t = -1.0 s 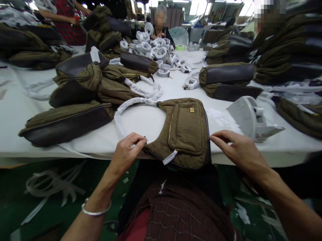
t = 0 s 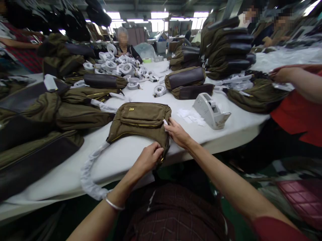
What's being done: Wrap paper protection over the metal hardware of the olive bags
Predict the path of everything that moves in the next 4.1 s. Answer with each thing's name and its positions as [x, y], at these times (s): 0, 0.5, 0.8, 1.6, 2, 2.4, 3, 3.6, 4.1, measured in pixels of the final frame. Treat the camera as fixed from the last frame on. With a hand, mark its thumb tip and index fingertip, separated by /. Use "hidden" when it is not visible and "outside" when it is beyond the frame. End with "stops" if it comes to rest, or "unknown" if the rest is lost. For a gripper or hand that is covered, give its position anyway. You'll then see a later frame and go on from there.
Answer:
small white paper sleeve: hidden hidden [187, 118] [147, 155] [141, 152] [149, 152] [152, 151] [160, 150] [157, 148]
left hand: [163, 149]/[162, 154] [158, 148]/[162, 147] [158, 148]/[162, 147] [148, 151]/[149, 153] [144, 153]/[142, 154] [148, 153]/[149, 155] [150, 152]/[151, 153] [158, 151]/[156, 153] [156, 147]/[157, 150]
right hand: [164, 125]/[161, 117] [186, 123]/[186, 122] [188, 121]/[188, 121] [158, 152]/[157, 152] [158, 150]/[159, 150] [160, 147]/[159, 148] [160, 148]/[159, 148] [165, 146]/[160, 141] [165, 146]/[161, 141]

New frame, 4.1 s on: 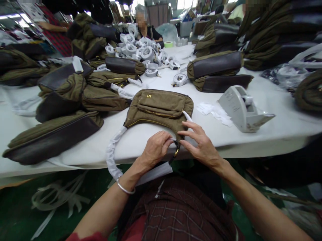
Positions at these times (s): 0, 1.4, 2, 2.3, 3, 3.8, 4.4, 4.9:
small white paper sleeve: [173, 141] [166, 144] [163, 141] [166, 142] [174, 145] [176, 142] stops
left hand: [171, 140]/[171, 143] [164, 146]/[167, 146] [164, 144]/[164, 141] [165, 142]/[163, 138] [175, 143]/[171, 144] [175, 145]/[172, 147] [180, 144]/[171, 147] [179, 144]/[171, 147]
right hand: [182, 141]/[179, 134] [171, 143]/[170, 145] [170, 140]/[173, 143] [169, 142]/[172, 145] [177, 143]/[173, 143] [212, 143]/[210, 141] [261, 109]/[261, 113] [273, 118]/[275, 122]

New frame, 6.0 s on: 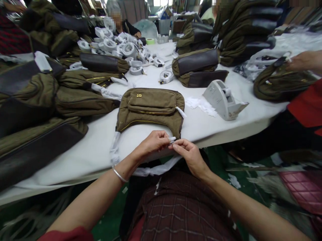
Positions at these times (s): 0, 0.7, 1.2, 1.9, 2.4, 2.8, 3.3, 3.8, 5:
small white paper sleeve: [172, 139] [176, 139] [175, 140] [174, 143] [171, 143] [171, 142] [165, 143] [165, 141] hidden
left hand: [171, 141]/[168, 143] [178, 141]/[173, 145] [175, 143]/[173, 148] [175, 146]/[172, 150] [174, 146]/[169, 150] [173, 144]/[168, 149] [166, 145]/[164, 148] [164, 145]/[166, 148] [166, 140]/[162, 145]
right hand: [173, 145]/[172, 146] [180, 141]/[178, 145] [178, 140]/[178, 147] [173, 143]/[174, 151] [171, 147]/[173, 158] [174, 148]/[175, 153] [173, 154]/[168, 151] [168, 141]/[166, 142] [164, 136]/[159, 132]

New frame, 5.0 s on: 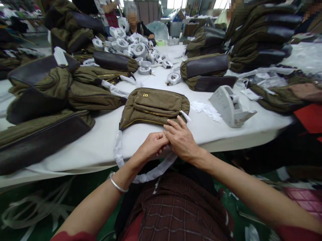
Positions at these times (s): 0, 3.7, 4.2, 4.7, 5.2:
olive shoulder bag with gold logo: [156, 108] [145, 96] [223, 7] [225, 51] [225, 51]
right hand: [168, 136]/[163, 133] [168, 105]/[169, 97] outside [163, 99]/[163, 98] [153, 117]/[151, 114]

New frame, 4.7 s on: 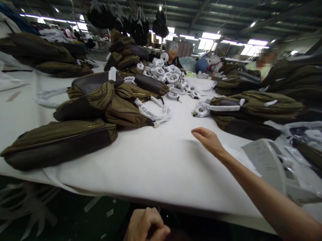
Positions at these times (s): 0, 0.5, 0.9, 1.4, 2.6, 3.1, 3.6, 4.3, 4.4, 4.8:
olive shoulder bag with gold logo: [95, 82] [95, 82] [95, 82] [95, 82] [202, 154] [199, 147] [192, 154] [184, 166] [182, 166] [178, 168]
left hand: [162, 225]/[158, 230] [99, 160]/[100, 154] [86, 147]/[82, 139] [76, 123]/[66, 116] [212, 105]/[206, 108] [175, 153]/[179, 146] [168, 162]/[165, 164] [175, 198]/[164, 201] [175, 200]/[165, 203] [177, 203]/[175, 202]
right hand: [193, 134]/[192, 132] [177, 149]/[174, 144] stops

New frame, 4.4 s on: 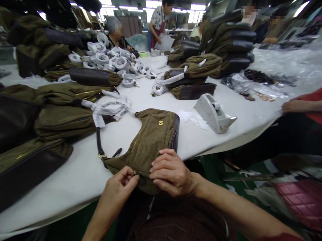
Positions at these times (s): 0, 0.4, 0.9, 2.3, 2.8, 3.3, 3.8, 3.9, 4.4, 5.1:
olive shoulder bag with gold logo: [152, 144] [152, 147] [153, 145] [147, 149] [144, 148] [148, 146] stops
small white paper sleeve: hidden hidden [186, 116] [123, 186] [126, 185] [125, 185] [136, 174] [138, 175] [134, 180] [131, 178]
left hand: [140, 175]/[133, 182] [138, 177]/[139, 177] [144, 177]/[143, 174] [121, 192]/[127, 191] [123, 190]/[128, 184] [121, 189]/[127, 184] [133, 179]/[136, 175] [136, 178]/[138, 174] [135, 181]/[136, 183] [136, 173]/[138, 169]
right hand: [157, 181]/[152, 179] [193, 122]/[190, 122] [188, 119]/[187, 120] [135, 177]/[136, 177] [137, 176]/[136, 177] [138, 176]/[138, 178] [141, 168]/[137, 165] [142, 167]/[138, 163] [145, 170]/[144, 171] [139, 178]/[135, 174]

